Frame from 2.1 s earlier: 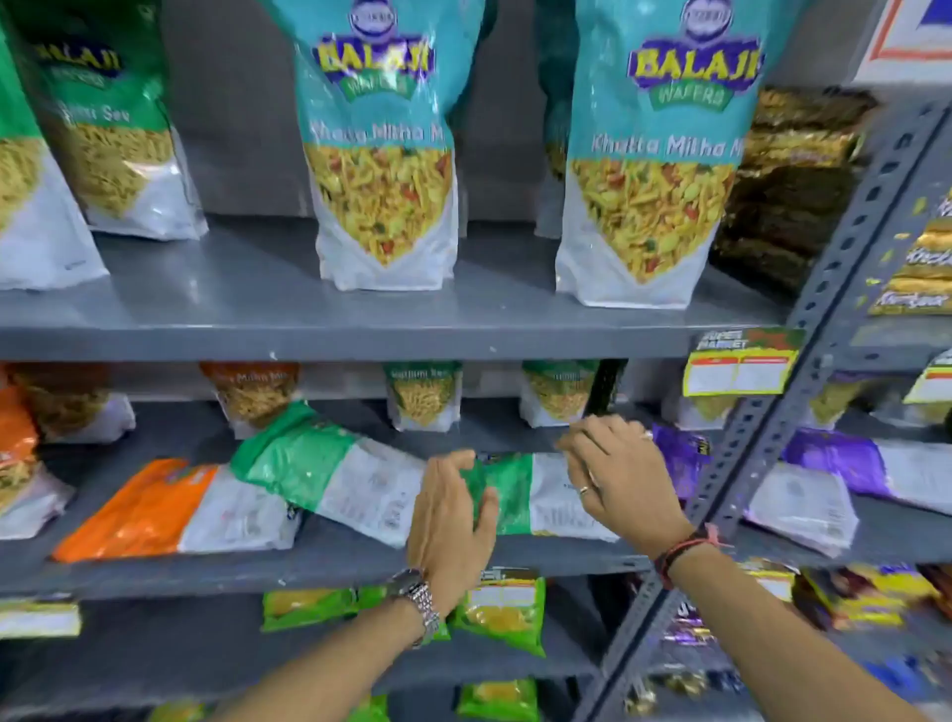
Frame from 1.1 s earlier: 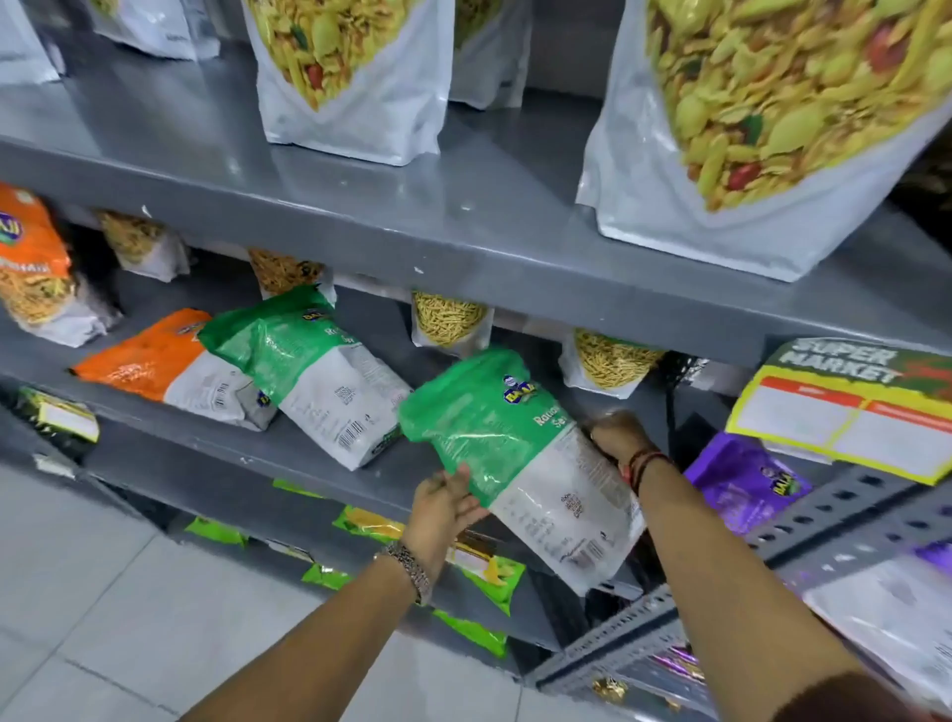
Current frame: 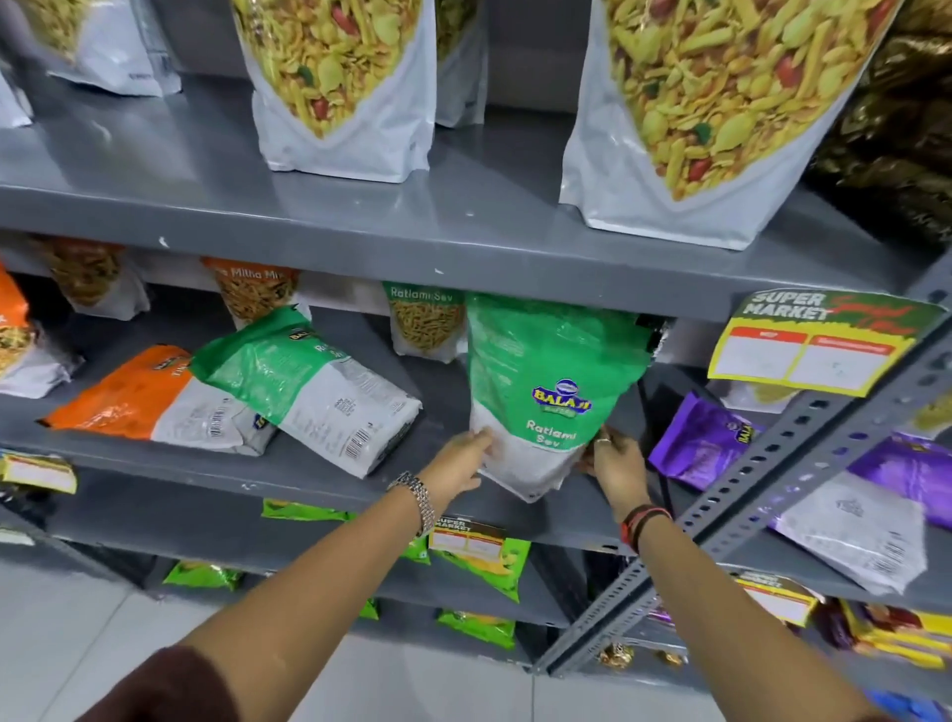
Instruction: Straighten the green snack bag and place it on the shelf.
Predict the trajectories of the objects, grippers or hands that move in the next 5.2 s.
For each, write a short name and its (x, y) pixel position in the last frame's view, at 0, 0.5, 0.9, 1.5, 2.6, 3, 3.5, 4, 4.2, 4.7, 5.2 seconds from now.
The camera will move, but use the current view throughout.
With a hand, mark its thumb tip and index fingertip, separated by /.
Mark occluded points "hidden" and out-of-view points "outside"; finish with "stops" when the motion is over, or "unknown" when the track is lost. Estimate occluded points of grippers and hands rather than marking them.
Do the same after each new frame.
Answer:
green Balaji Ratlami Sev bag: (547, 396) (550, 410) (551, 407) (547, 387) (573, 398) stops
green Balaji Ratlami Sev bag: (308, 390) (308, 390) (308, 390) (308, 390) (319, 396) (333, 371) (355, 365) (359, 374) (358, 373) (361, 370) (353, 356)
left hand: (490, 427)/(499, 438) (489, 416)/(486, 428) (508, 471)/(517, 474) (478, 375)/(505, 378) (281, 416)/(298, 420) (290, 368)/(280, 375) (308, 363)/(321, 389) (337, 355)/(362, 370) (336, 356)/(354, 372) (335, 418)/(351, 424) (305, 354)/(340, 365)
right hand: (592, 428)/(570, 435) (592, 459)/(578, 467) (598, 368)/(555, 379) (609, 420)/(585, 414) (361, 355)/(370, 371) (415, 380)/(399, 368) (422, 368)/(404, 374) (377, 409)/(358, 425) (348, 411)/(332, 427) (424, 337)/(409, 353) (429, 375)/(406, 386)

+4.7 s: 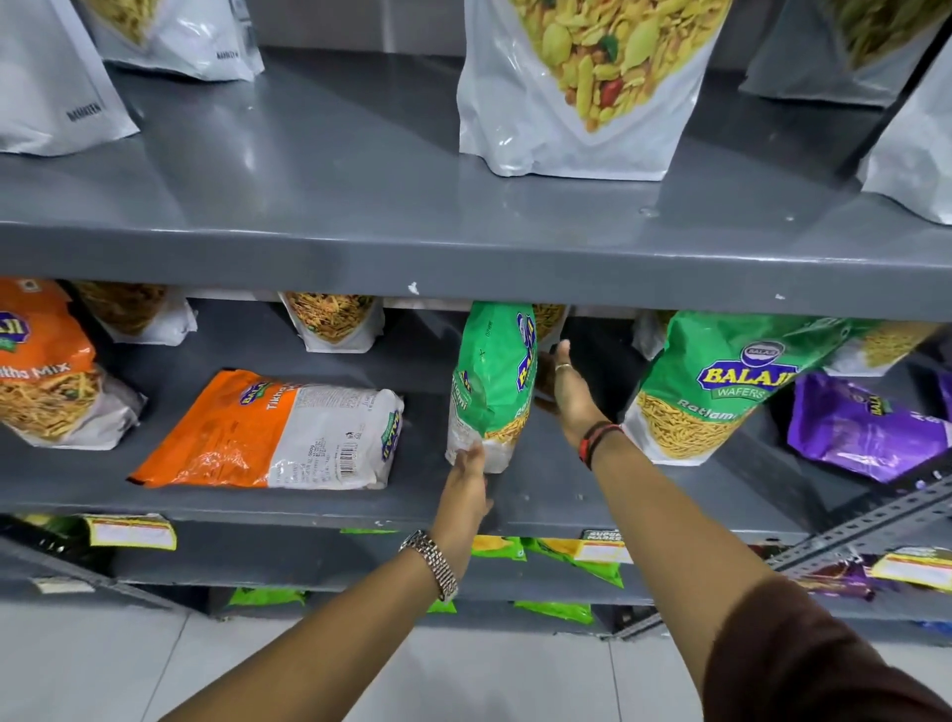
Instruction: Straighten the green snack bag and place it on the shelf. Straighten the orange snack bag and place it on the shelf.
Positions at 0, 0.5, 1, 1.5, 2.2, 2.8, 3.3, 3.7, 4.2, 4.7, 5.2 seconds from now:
green Balaji Ratlami Sev bag: (494, 386) (487, 372) (503, 368) stops
orange Balaji Tikha Mitha Mix bag: (275, 433) (275, 433) (275, 433) (283, 437) (268, 398) (290, 373) (303, 385) (305, 384) (292, 384) (315, 375) (317, 369)
left hand: (478, 442)/(480, 443) (431, 375)/(456, 379) (414, 448)/(430, 441) (251, 469)/(275, 499) (176, 388)/(187, 390) (208, 388)/(226, 392) (268, 365)/(308, 389) (244, 420)/(261, 424) (233, 428)/(285, 418) (247, 365)/(300, 369) (111, 450)/(120, 443)
right hand: (560, 341)/(526, 358) (580, 385)/(536, 395) (482, 439)/(460, 440) (310, 377)/(320, 385) (370, 388)/(349, 382) (363, 373)/(344, 380) (326, 413)/(300, 451) (380, 384)/(351, 407) (350, 324)/(313, 345) (382, 382)/(386, 380) (260, 465)/(252, 457)

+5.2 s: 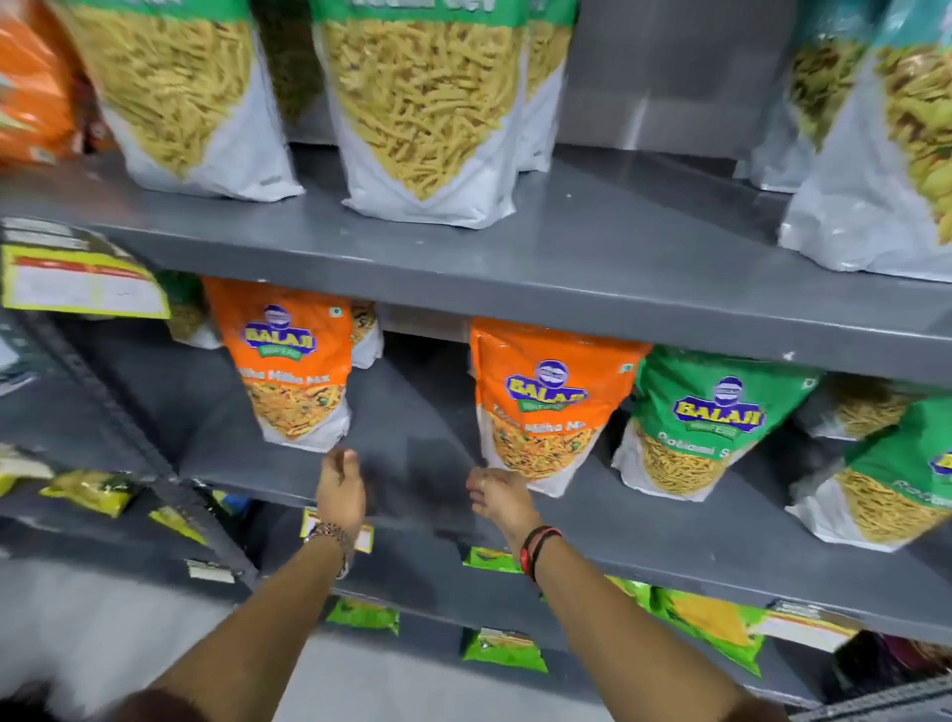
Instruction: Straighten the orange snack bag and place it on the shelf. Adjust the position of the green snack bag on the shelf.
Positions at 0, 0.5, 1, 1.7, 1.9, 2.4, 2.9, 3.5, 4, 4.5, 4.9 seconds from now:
green Balaji Ratlami Sev bag: (892, 484) (892, 484) (892, 484) (892, 484) (892, 484) (892, 484) (892, 484) (892, 484) (892, 484) (892, 484) (894, 464)
green Balaji Ratlami Sev bag: (707, 424) (707, 424) (707, 424) (707, 424) (707, 424) (707, 424) (707, 424) (707, 424) (715, 425) (743, 434) (743, 434)
orange Balaji Tikha Mitha Mix bag: (546, 405) (546, 405) (546, 405) (546, 405) (546, 405) (512, 398) (487, 391) (471, 392) stops
orange Balaji Tikha Mitha Mix bag: (289, 362) (293, 369) (311, 370) (297, 367) stops
left hand: (350, 452)/(346, 448) (275, 429)/(242, 389) (292, 417)/(280, 383) (378, 432)/(394, 436) (464, 445)/(463, 433) (477, 433)/(467, 427) (447, 436)/(438, 425) (612, 479)/(591, 452) (674, 466)/(654, 438) (701, 519)/(687, 519) (836, 516)/(783, 496)
right hand: (474, 484)/(465, 476) (315, 433)/(345, 410) (316, 406)/(341, 392) (543, 478)/(549, 501) (578, 463)/(598, 460) (535, 434)/(538, 435) (516, 432)/(523, 435) (722, 472)/(744, 464) (737, 458)/(741, 456) (779, 507)/(775, 496) (949, 509)/outside

